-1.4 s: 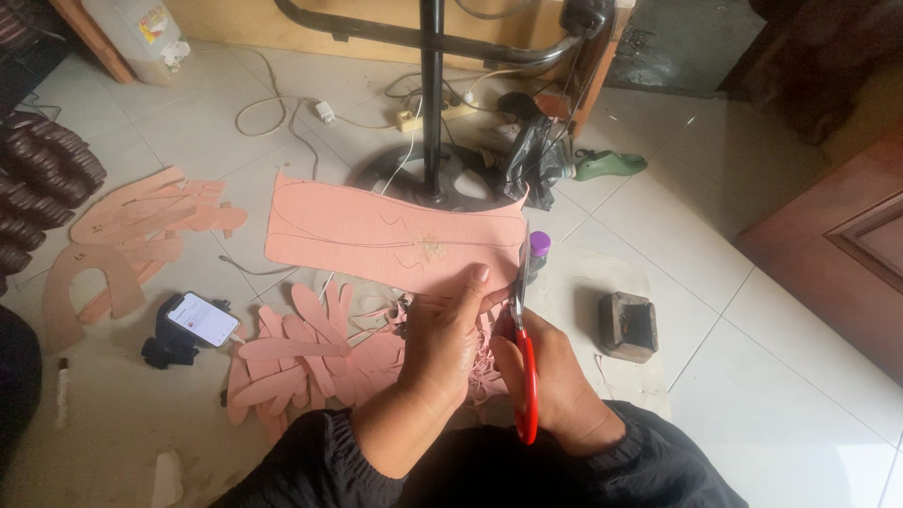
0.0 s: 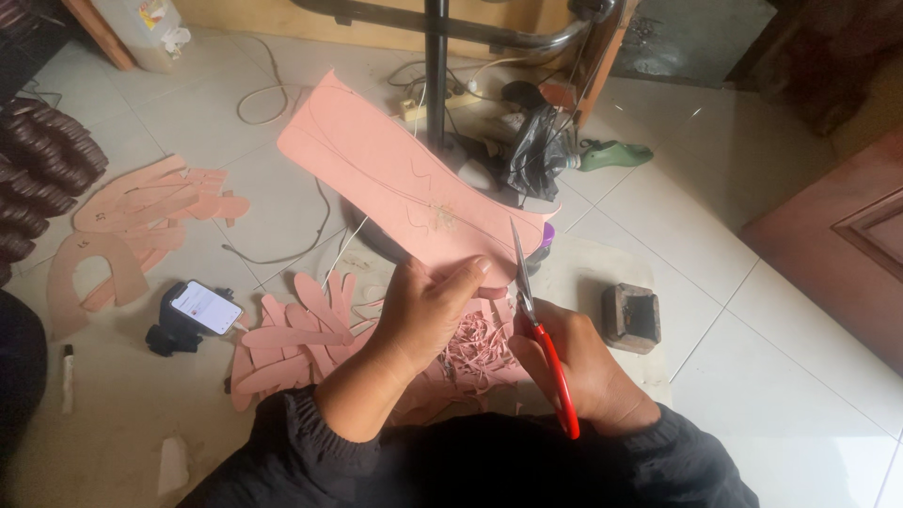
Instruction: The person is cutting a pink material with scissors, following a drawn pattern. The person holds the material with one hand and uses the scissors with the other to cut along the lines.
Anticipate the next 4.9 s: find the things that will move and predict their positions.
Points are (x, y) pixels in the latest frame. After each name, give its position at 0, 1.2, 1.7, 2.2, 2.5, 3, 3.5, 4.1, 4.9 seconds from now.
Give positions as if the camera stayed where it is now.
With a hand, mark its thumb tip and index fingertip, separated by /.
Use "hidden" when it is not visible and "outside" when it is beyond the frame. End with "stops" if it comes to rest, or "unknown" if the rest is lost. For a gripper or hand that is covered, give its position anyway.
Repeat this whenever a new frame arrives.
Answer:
red-handled scissors: (536, 327) (539, 341) (538, 345) (536, 345) (528, 332) (500, 335) (512, 342) stops
pink sheet with drawn pattern: (409, 190) (432, 185) (441, 189) (448, 191) (449, 189) (460, 186) (485, 189) (486, 196) (486, 199)
left hand: (484, 265)/(497, 270) (484, 282)/(500, 276) (482, 290)/(497, 289) (477, 289)/(487, 296) (478, 274)/(481, 267) (455, 214)/(448, 214) (473, 231)/(467, 220) (473, 235)/(467, 234) (471, 243)/(472, 223)
right hand: (518, 344)/(526, 340) (519, 357)/(526, 360) (517, 359)/(527, 365) (518, 356)/(529, 373) (518, 349)/(535, 371) (483, 350)/(489, 373) (491, 356)/(500, 386) (488, 360)/(495, 385) (493, 354)/(498, 381)

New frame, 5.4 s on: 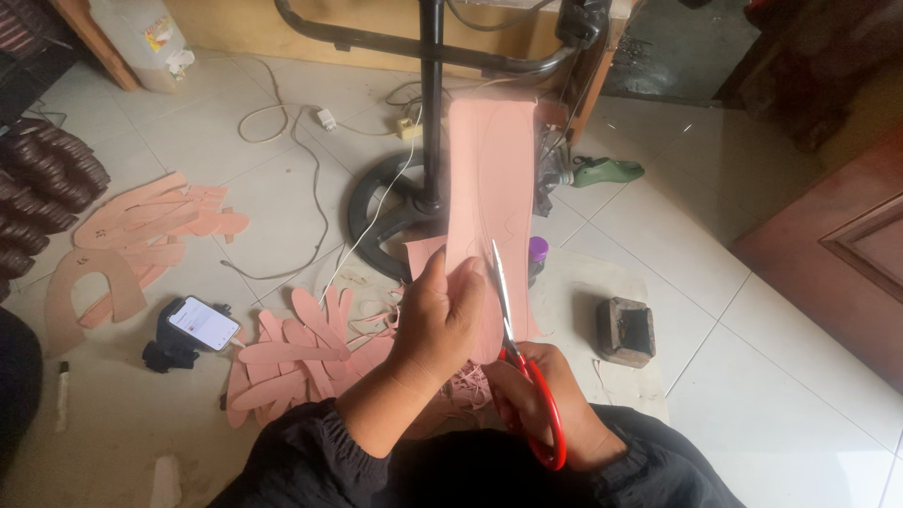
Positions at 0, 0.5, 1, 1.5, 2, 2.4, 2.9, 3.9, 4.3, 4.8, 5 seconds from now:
red-handled scissors: (516, 357) (500, 355) (509, 344) (520, 350) (522, 346) (508, 357) (522, 364) (525, 367) (519, 367) (524, 378) (527, 369)
pink sheet with drawn pattern: (491, 229) (480, 221) (500, 254) (507, 260) (506, 258) (475, 276) (492, 294) (499, 307) (496, 303) (499, 304) (505, 315)
left hand: (475, 268)/(475, 261) (462, 256)/(449, 249) (475, 278)/(474, 278) (489, 287)/(489, 297) (489, 285)/(491, 292) (445, 250)/(448, 273) (464, 263)/(463, 287) (474, 271)/(475, 292) (469, 269)/(473, 287) (473, 267)/(478, 288) (482, 277)/(487, 298)
right hand: (490, 368)/(502, 396) (479, 368)/(476, 403) (493, 359)/(486, 381) (503, 364)/(496, 361) (511, 359)/(500, 362) (491, 374)/(481, 379) (498, 382)/(474, 364) (495, 384)/(484, 376) (493, 384)/(483, 377) (480, 382)/(480, 375) (483, 383)/(484, 372)

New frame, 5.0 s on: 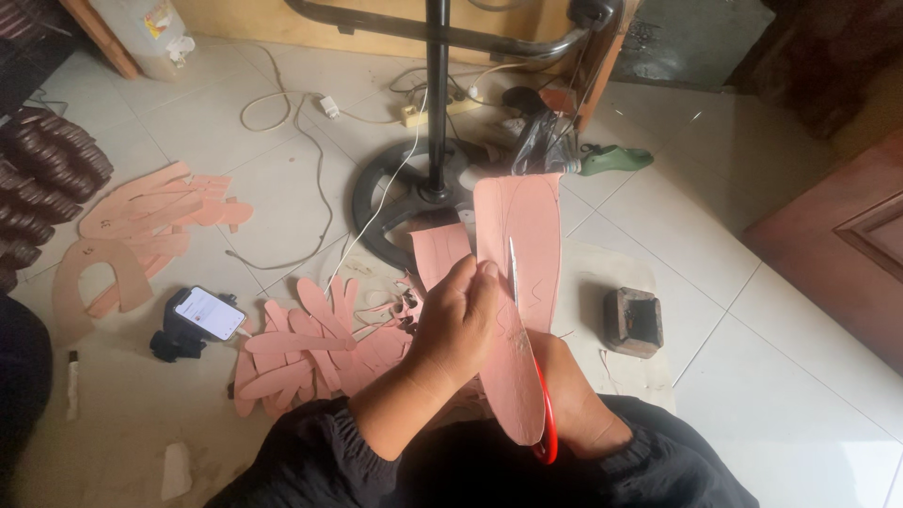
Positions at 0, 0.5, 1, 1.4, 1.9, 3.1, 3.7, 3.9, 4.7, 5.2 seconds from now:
red-handled scissors: (535, 360) (536, 356) (535, 349) (517, 291) (511, 289) (519, 284) (516, 294) (529, 305) (523, 320) (514, 298)
pink sheet with drawn pattern: (514, 306) (513, 305) (511, 299) (520, 322) (523, 326) (531, 338) (525, 347) (532, 355) stops
right hand: (490, 374)/(491, 362) (498, 366)/(496, 366) (501, 366)/(501, 365) (500, 392)/(493, 359) (510, 386)/(505, 368) (491, 377)/(487, 346) (502, 374)/(494, 352) (504, 378)/(496, 361) (501, 391)/(487, 368) (493, 376)/(489, 356)

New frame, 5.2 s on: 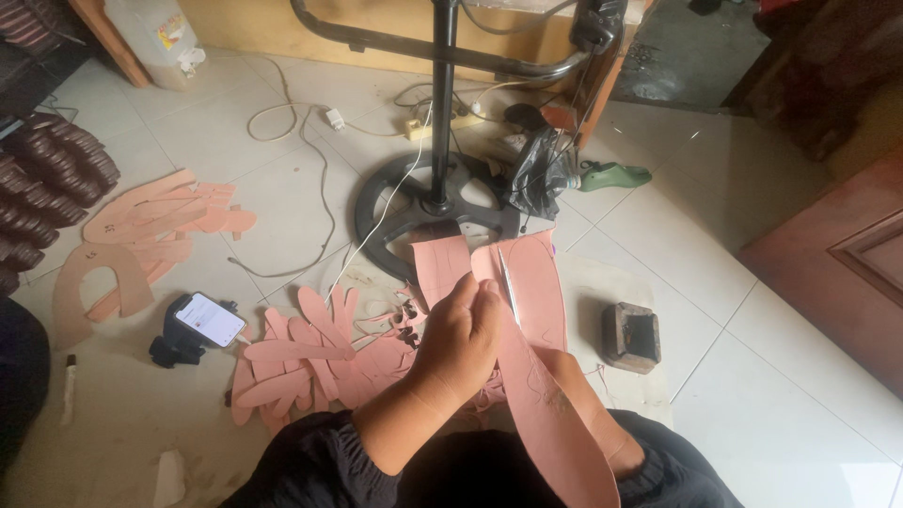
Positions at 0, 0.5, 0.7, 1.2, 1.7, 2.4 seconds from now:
red-handled scissors: (514, 310) (539, 354) (536, 352) (521, 355) (534, 358) (541, 356)
pink sheet with drawn pattern: (531, 367) (535, 383) (532, 381) (511, 385) (521, 393) (519, 407)
left hand: (490, 286)/(496, 300) (511, 303)/(510, 323) (508, 300)/(510, 322) (489, 279)/(493, 301) (511, 293)/(522, 293) (519, 304)/(527, 305)
right hand: (492, 388)/(488, 367) (505, 387)/(502, 372) (506, 387)/(501, 368) (497, 384)/(496, 365) (509, 387)/(511, 357) (526, 364)/(522, 354)

